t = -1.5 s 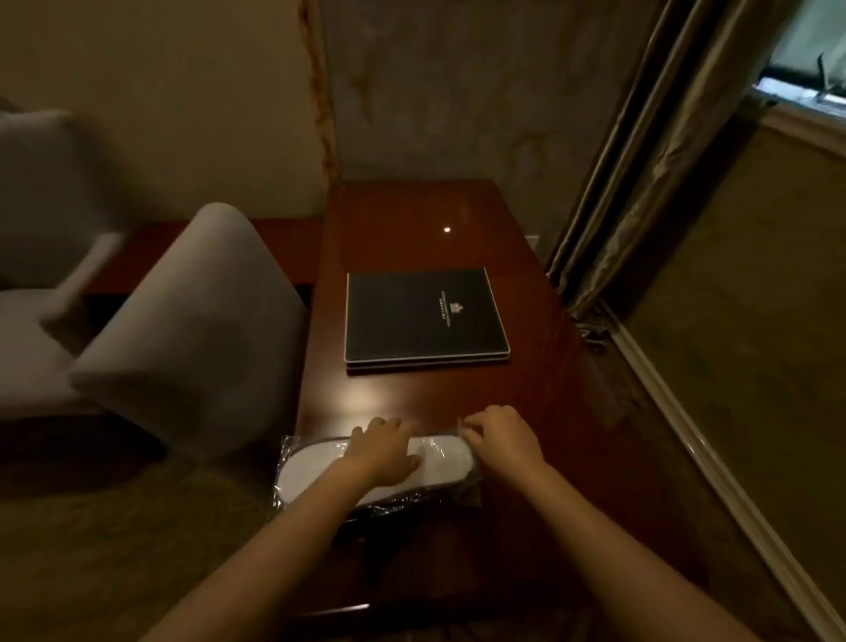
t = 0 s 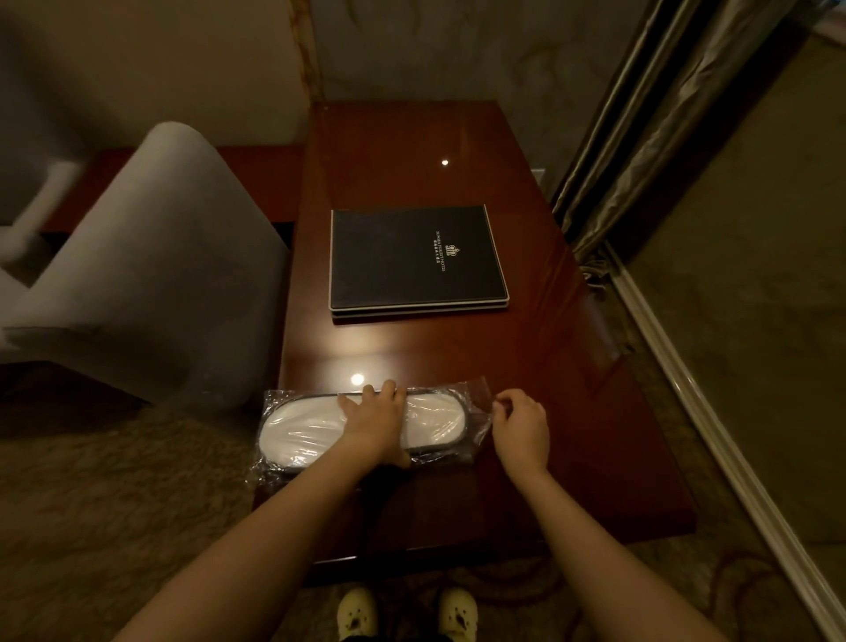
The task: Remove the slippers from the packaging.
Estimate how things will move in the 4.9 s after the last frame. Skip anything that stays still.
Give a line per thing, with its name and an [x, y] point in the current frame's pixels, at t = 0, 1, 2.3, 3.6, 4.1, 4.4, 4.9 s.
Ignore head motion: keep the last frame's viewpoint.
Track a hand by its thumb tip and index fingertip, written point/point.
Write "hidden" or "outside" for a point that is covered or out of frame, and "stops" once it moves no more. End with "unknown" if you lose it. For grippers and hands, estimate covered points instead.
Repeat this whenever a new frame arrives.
white slipper with dark trim: [362, 428] [365, 427] [395, 342] [499, 303] [538, 295] [526, 282] [482, 321]
clear plastic wrapper: [370, 428] [373, 429] [365, 329] [410, 267] [360, 251] [410, 282] [400, 293]
left hand: [409, 463]/[402, 386] [409, 451]/[400, 371] [388, 379]/[404, 283] [380, 299]/[407, 273] [333, 286]/[362, 262] [406, 318]/[412, 288] [439, 358]/[446, 322]
right hand: [500, 401]/[498, 398] [462, 386]/[463, 375] [436, 332]/[444, 314] [531, 318]/[532, 311] [567, 340]/[576, 330] [552, 330]/[563, 320] [508, 358]/[517, 354]

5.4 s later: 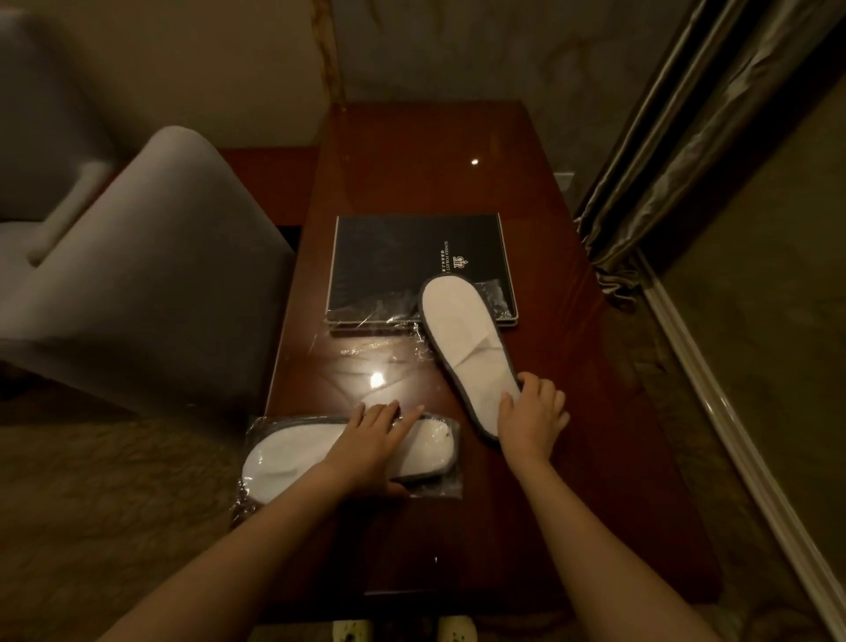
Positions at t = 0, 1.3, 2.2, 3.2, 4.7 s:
white slipper with dark trim: [471, 355] [460, 447] [460, 447] [460, 447] [509, 346]
stacked pair of white slippers: [349, 458] [338, 412] [338, 394] [447, 347] [567, 303]
clear plastic wrapper: [352, 461] [347, 409] [342, 392] [299, 364] [291, 472]
left hand: [408, 492]/[417, 400] [404, 416]/[383, 312] [396, 427]/[382, 313] [366, 389]/[344, 291] [478, 368]/[434, 363]
right hand: [509, 391]/[523, 375] [456, 338]/[461, 319] [423, 332]/[425, 326] [489, 317]/[484, 303] [603, 336]/[601, 331]

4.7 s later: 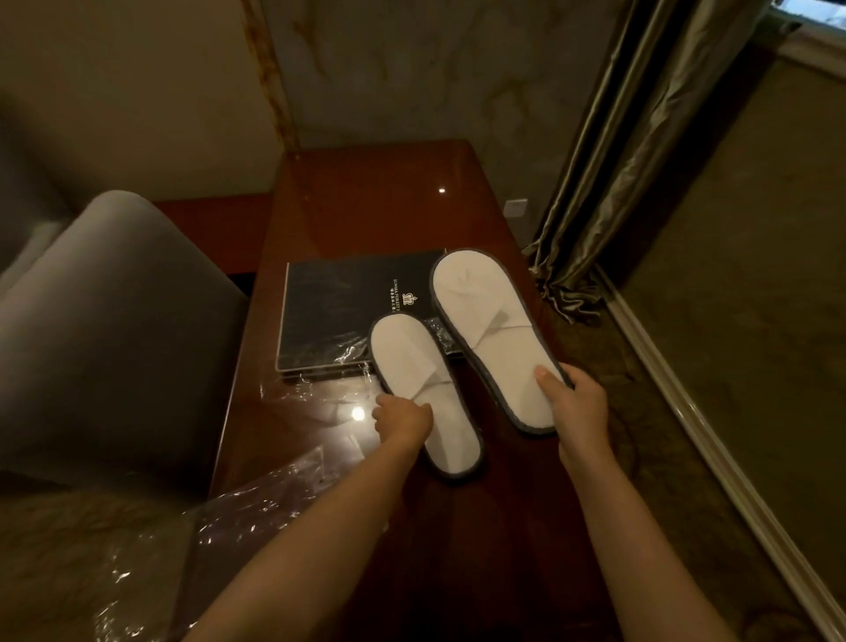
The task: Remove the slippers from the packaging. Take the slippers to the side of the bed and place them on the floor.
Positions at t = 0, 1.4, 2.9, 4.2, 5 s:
white slipper with dark trim: [426, 392] hidden outside outside outside
stacked pair of white slippers: [497, 338] outside outside outside outside
left hand: [428, 404]/[386, 402] outside outside outside outside
right hand: [537, 365]/[536, 360] outside outside outside outside

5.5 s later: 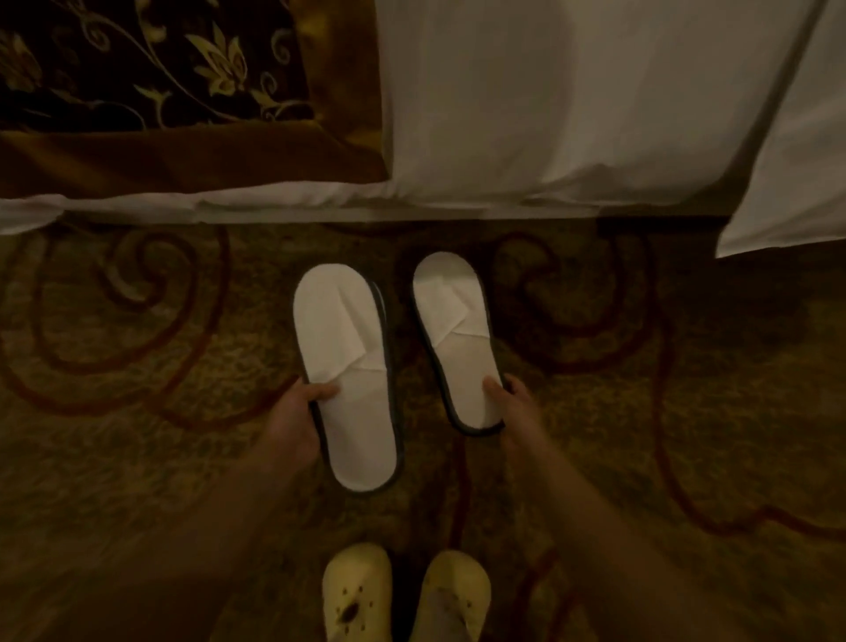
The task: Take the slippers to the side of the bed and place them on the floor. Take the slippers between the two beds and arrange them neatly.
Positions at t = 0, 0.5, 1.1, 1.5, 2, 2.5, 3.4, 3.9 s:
white slipper with dark trim: [348, 375] [350, 340] [303, 235] hidden hidden hidden hidden hidden
stacked pair of white slippers: [459, 342] [439, 308] hidden hidden hidden hidden hidden hidden
left hand: [343, 389]/[341, 363] [345, 351]/[342, 328] [289, 214]/[294, 174] unknown
right hand: [486, 374]/[500, 373] [462, 336]/[481, 332] [361, 120]/[336, 2] unknown

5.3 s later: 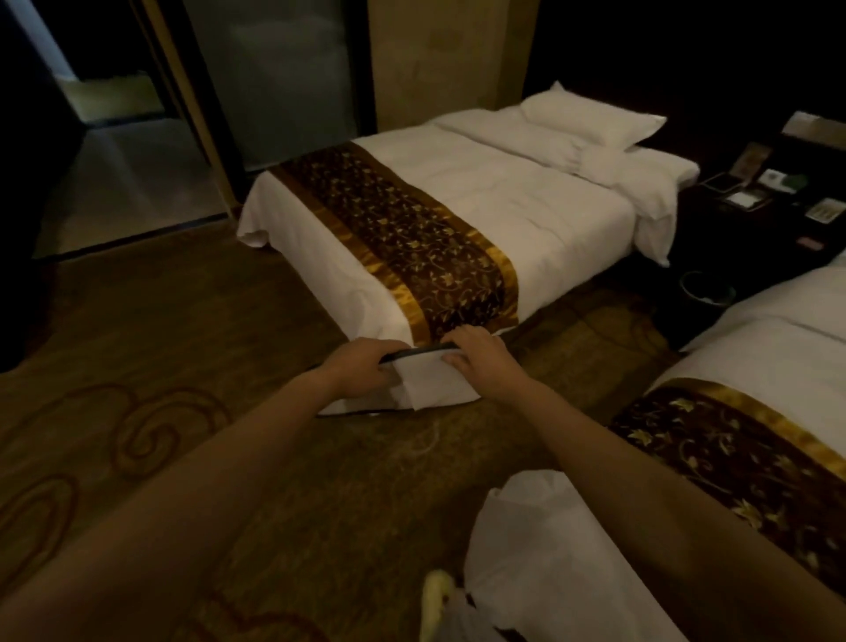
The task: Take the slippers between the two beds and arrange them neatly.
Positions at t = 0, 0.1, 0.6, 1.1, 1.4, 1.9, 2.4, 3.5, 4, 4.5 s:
white slipper with dark trim: [403, 383] [414, 358] [470, 262] [562, 233] [594, 221] [620, 272] [593, 344] [601, 355] stops
white slipper with dark trim: hidden hidden hidden hidden hidden [612, 258] [588, 344] [581, 355] [581, 370] [576, 374]
left hand: [398, 370]/[414, 349] [411, 344]/[427, 326] [469, 247]/[486, 244] [563, 217]/[581, 218] [595, 205]/[610, 206] [626, 259]/[625, 262] [588, 341]/[586, 344] [578, 354]/[577, 356] [569, 349]/[566, 346] [560, 358]/[562, 354]
right hand: [445, 350]/[441, 343] [455, 331]/[452, 323] [508, 248]/[507, 246] [598, 222]/[596, 220] [625, 209]/[624, 208] [634, 253]/[625, 248] [595, 341]/[608, 343] [576, 351]/[581, 348] [586, 373]/[585, 371] [573, 391]/[588, 376]

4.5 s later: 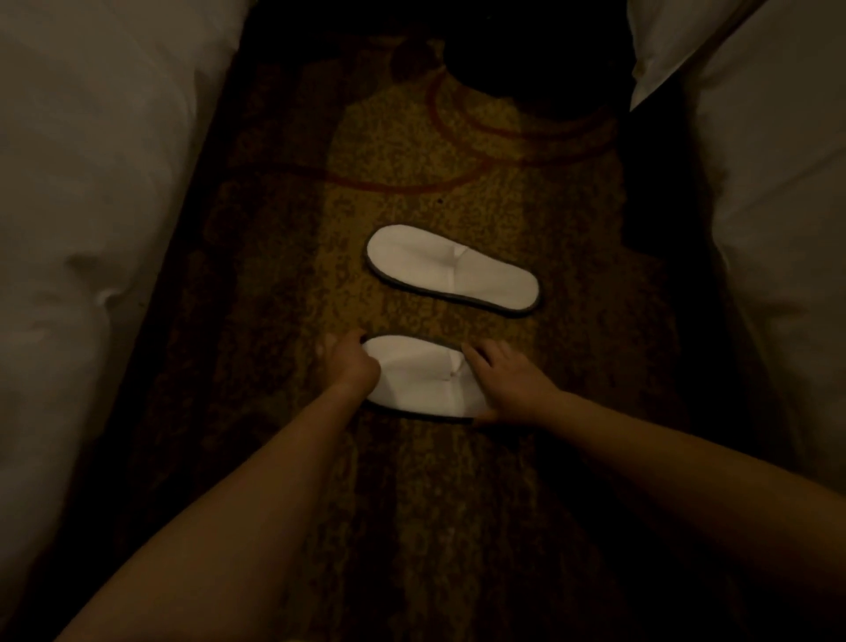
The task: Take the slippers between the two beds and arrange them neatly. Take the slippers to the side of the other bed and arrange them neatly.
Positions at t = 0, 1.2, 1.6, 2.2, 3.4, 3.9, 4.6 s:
left hand: [365, 353]/[359, 329] [477, 383]/[480, 317] [430, 422]/[456, 358] [397, 414]/[383, 336] unknown
right hand: [467, 421]/[464, 339] [530, 306]/[536, 293] [518, 359]/[527, 354] [523, 379]/[524, 365] unknown

